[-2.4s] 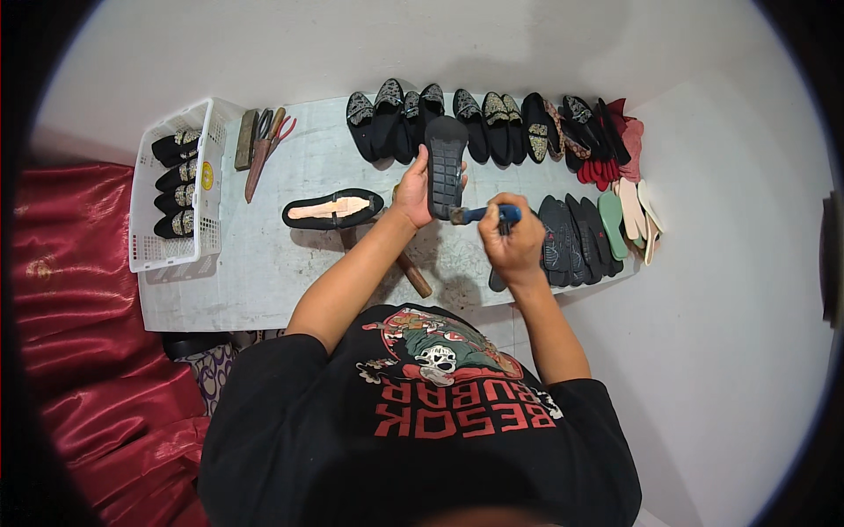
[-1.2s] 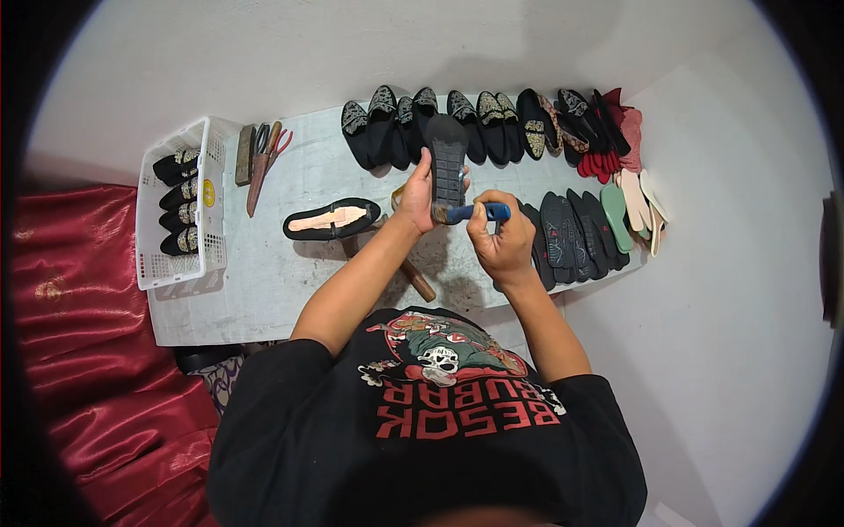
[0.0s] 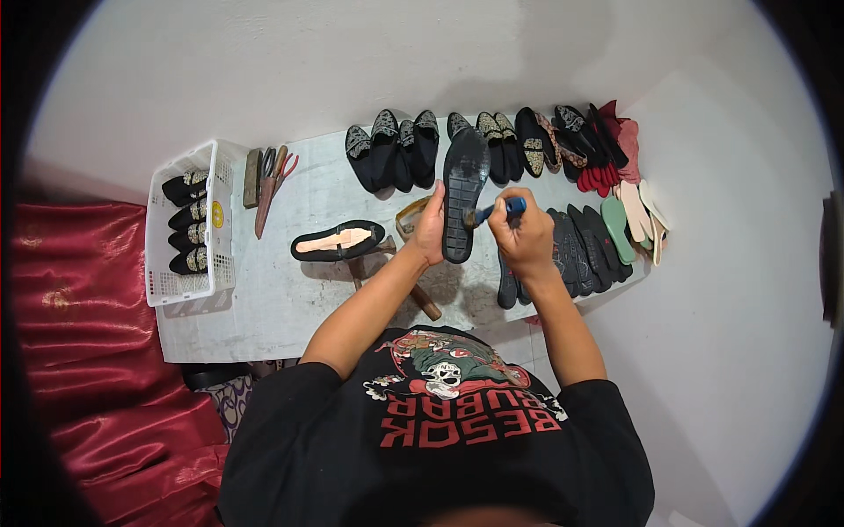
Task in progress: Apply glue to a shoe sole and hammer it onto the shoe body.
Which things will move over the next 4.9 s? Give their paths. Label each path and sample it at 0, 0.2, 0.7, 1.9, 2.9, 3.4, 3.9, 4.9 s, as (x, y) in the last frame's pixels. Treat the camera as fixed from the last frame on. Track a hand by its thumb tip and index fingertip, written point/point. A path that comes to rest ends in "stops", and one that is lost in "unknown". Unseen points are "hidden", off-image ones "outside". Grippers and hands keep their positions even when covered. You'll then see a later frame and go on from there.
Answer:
black rubber shoe sole: (462, 194) (471, 202) (469, 219) (415, 291) (410, 297) (343, 247) stops
blue-handled glue brush: (492, 209) (513, 185) (495, 186) (444, 209) stops
left hand: (434, 179)/(472, 192) (448, 186)/(482, 197) (446, 203)/(476, 211) (415, 274)/(433, 272) (386, 306)/(397, 298) (309, 272)/(308, 226) (309, 265)/(307, 222) (306, 266)/(306, 230)
right hand: (501, 199)/(508, 196) (517, 181)/(524, 177) (501, 185)/(505, 179) (479, 201)/(497, 193) (456, 266)/(452, 282) (392, 253)/(381, 225) (385, 247)/(377, 220) (390, 250)/(388, 220)

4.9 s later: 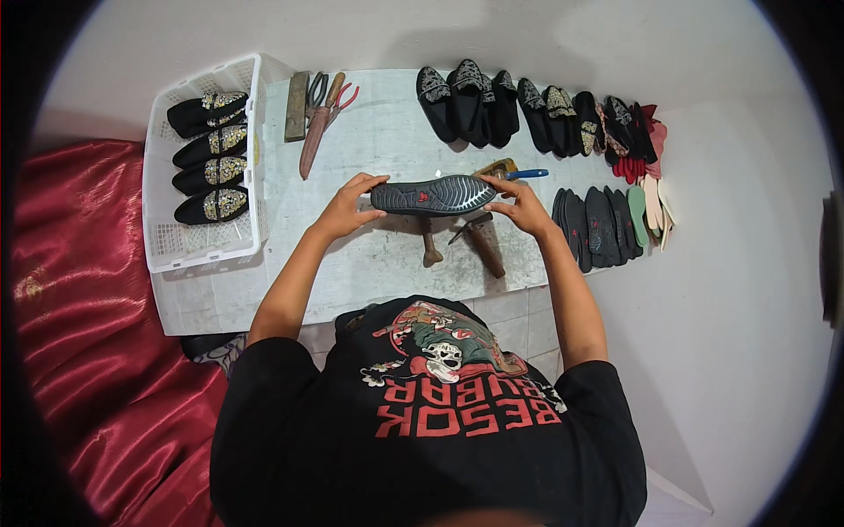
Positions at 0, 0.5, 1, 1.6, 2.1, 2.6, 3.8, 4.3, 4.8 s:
wooden-handled hammer: (481, 242) (481, 242) (481, 242) (481, 242) (481, 242) (481, 242) (475, 242) (480, 248) (479, 259)
left hand: (382, 217)/(389, 176) (385, 216)/(393, 182) (448, 225)/(458, 177) (437, 221)/(442, 174) (395, 215)/(397, 181) (440, 197)/(450, 180) (453, 196)/(486, 189) (470, 195)/(486, 177) (464, 194)/(450, 179)
right hand: (486, 210)/(483, 178) (487, 212)/(482, 180) (481, 215)/(479, 177) (482, 218)/(479, 178) (461, 199)/(460, 173) (504, 217)/(509, 208) (473, 258)/(480, 242) (480, 260)/(488, 252) (465, 273)/(468, 265)

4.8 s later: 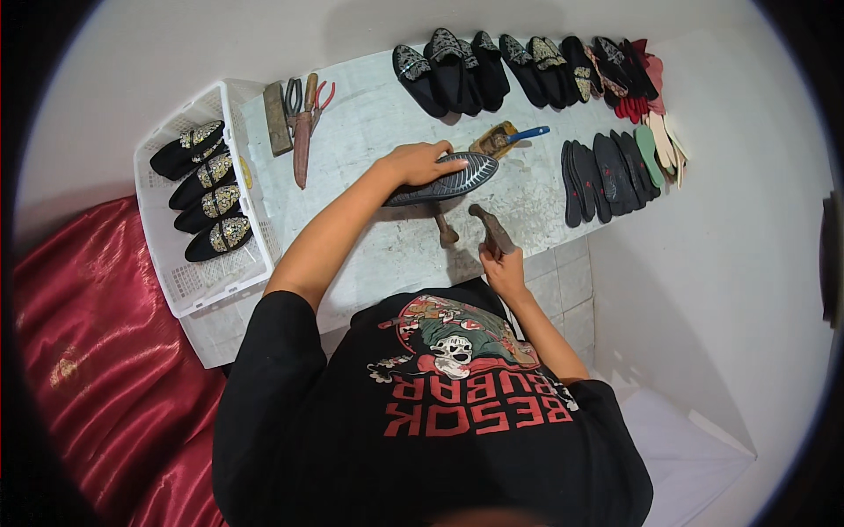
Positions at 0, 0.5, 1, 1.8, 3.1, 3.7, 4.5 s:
wooden-handled hammer: (494, 235) (456, 233) (444, 230) (451, 225) (484, 214) (488, 212) (507, 200)
left hand: (466, 170)/(450, 156) (460, 176)/(436, 175) (460, 177)/(432, 177) (459, 174)/(433, 175) (459, 174)/(426, 176) (459, 173)/(443, 146) (458, 175)/(443, 156)
right hand: (483, 249)/(485, 241) (455, 244)/(465, 233) (443, 243)/(453, 232) (450, 236)/(462, 230) (477, 233)/(488, 227) (482, 228)/(491, 223) (497, 213)/(504, 210)

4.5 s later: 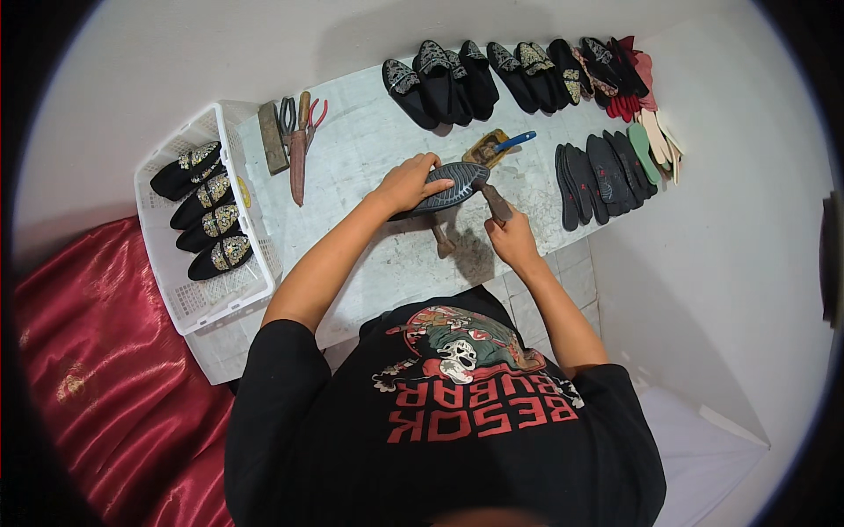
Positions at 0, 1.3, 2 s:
wooden-handled hammer: (498, 207) (514, 188) (505, 161)
left hand: (450, 185)/(436, 167) (458, 198)/(467, 179) (461, 207)/(462, 187)
right hand: (492, 221)/(498, 217) (508, 201)/(512, 194) (510, 171)/(504, 158)

